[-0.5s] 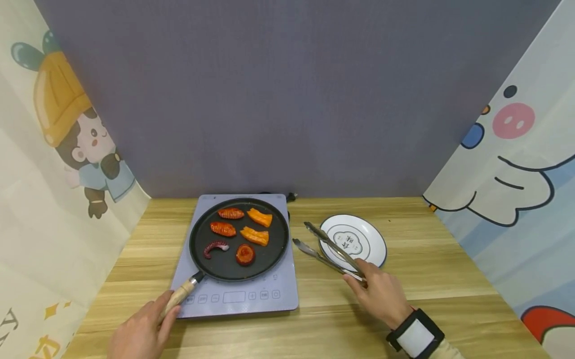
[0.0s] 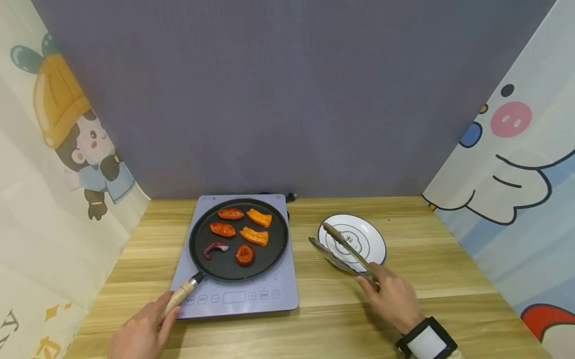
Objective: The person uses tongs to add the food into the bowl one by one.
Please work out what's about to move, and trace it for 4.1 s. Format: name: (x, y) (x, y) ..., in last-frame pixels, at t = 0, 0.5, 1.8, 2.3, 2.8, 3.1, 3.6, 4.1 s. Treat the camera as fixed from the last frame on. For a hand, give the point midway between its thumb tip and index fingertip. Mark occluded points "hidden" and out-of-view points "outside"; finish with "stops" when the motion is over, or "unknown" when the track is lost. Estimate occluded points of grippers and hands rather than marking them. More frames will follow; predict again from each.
metal tongs: (347, 256) (364, 259) (382, 263) (383, 264) (387, 265) (386, 266) (385, 263) (381, 259)
right hand: (365, 275) (383, 279) (406, 284) (405, 289) (406, 285) (405, 285) (406, 276) (385, 269)

